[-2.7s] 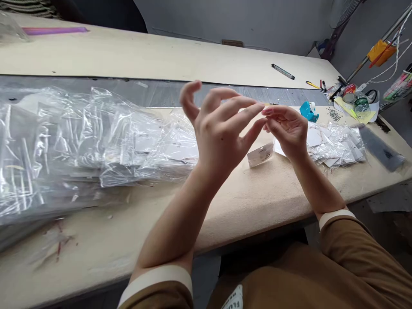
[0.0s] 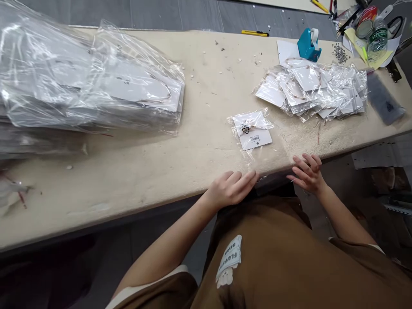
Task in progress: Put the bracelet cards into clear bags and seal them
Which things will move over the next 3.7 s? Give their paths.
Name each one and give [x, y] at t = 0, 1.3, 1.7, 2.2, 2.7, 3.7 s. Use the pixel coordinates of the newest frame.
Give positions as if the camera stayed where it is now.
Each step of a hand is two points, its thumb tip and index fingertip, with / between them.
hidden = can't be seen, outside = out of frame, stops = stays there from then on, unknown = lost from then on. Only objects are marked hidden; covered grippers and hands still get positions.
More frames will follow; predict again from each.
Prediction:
bracelet card in clear bag: [252, 133] [252, 139] [252, 139] [251, 139] [249, 138] [257, 141]
left hand: [250, 178]/[263, 176] [231, 133]/[230, 142] [230, 133]/[227, 142] [253, 140]/[246, 120] [252, 142]/[235, 119] [238, 158]/[234, 151]
right hand: [289, 177]/[290, 171] [270, 123]/[274, 132] [266, 123]/[273, 129] [245, 144]/[247, 118] [245, 147]/[248, 119] [275, 138]/[269, 138]

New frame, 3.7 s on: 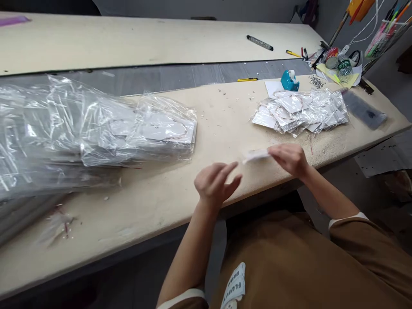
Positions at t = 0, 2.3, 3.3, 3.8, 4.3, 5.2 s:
left hand: [240, 172]/[238, 167] [239, 169]/[246, 167] [234, 154]/[236, 158] [240, 157]/[247, 162] [245, 175]/[263, 182] [246, 174]/[262, 178]
right hand: [270, 152]/[266, 153] [321, 195]/[325, 197] unknown

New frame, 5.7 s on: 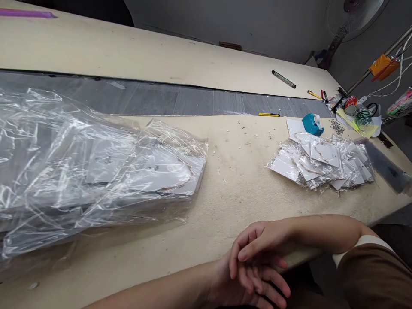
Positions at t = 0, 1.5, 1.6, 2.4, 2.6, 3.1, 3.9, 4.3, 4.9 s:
large clear bag of necklace cards: [124, 176] [124, 176] [124, 176] [122, 176] [105, 183] [108, 175] [117, 174] stops
left hand: [267, 261]/[289, 268] [237, 193]/[234, 191] [193, 169]/[190, 165] [118, 162]/[113, 159] [94, 176]/[65, 149] [182, 184]/[193, 180] [215, 185]/[219, 189] [213, 187]/[217, 190] [257, 229]/[264, 220]
right hand: [247, 261]/[232, 278] [298, 162]/[294, 156] [301, 162]/[297, 156] [294, 167]/[297, 157] [295, 167]/[296, 158] [290, 171]/[287, 164] [309, 162]/[309, 167] [323, 160]/[322, 165] [300, 168]/[297, 172]

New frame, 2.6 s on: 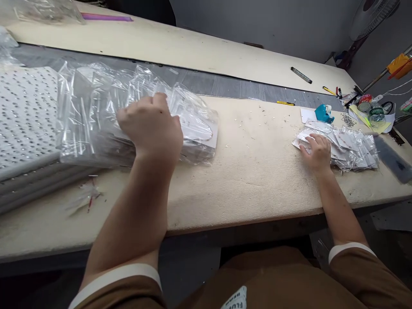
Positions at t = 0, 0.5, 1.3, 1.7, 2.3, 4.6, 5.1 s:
left hand: [174, 117]/[161, 99] [215, 142]/[221, 144] [240, 144]/[243, 146] [238, 144]/[241, 145] [269, 175]/[274, 171] [251, 166]/[239, 168] [245, 166]/[239, 170]
right hand: [302, 145]/[304, 139] [298, 148]/[295, 144] [315, 139]/[314, 145] [327, 140]/[326, 145] [306, 142]/[304, 146] [272, 158]/[273, 160] [271, 160]/[273, 161]

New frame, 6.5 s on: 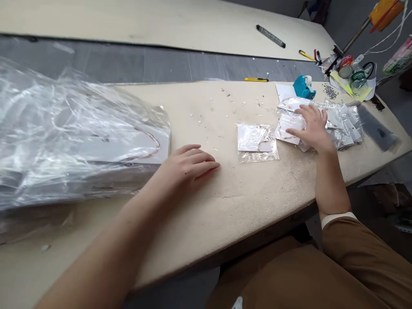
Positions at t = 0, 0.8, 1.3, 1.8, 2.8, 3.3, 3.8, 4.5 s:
bracelet card in clear bag: [256, 141] [256, 141] [248, 144] [245, 148] [284, 115] stops
left hand: [215, 166]/[219, 170] [220, 161]/[226, 162] [231, 168]/[236, 163] [229, 168]/[235, 165] unknown
right hand: [285, 128]/[292, 113] [286, 129]/[292, 133] [251, 154]/[252, 141] [261, 141]/[251, 137] [227, 241]/[221, 211] [237, 215]/[231, 203] [234, 198]/[226, 196] [243, 189]/[224, 182]

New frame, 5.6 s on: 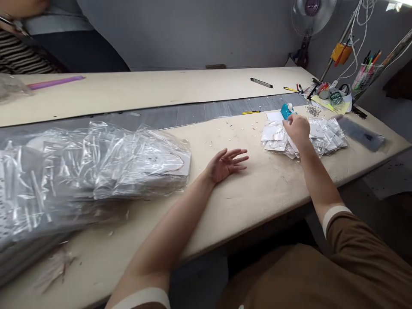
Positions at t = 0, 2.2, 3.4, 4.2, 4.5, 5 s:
bracelet card in clear bag: hidden [240, 158] [241, 161] [231, 160] [230, 156] [226, 151]
bracelet card in clear bag: hidden hidden hidden [266, 142] [279, 144] [251, 167]
left hand: [228, 149]/[241, 151] [223, 144]/[225, 151] [234, 157]/[229, 157] [220, 149]/[216, 153] [219, 148]/[218, 150] [222, 148]/[219, 147]
right hand: [282, 123]/[284, 121] [256, 160]/[256, 156] [265, 141]/[260, 142] [284, 134]/[279, 131] [278, 135]/[276, 131] [257, 151]/[252, 153]

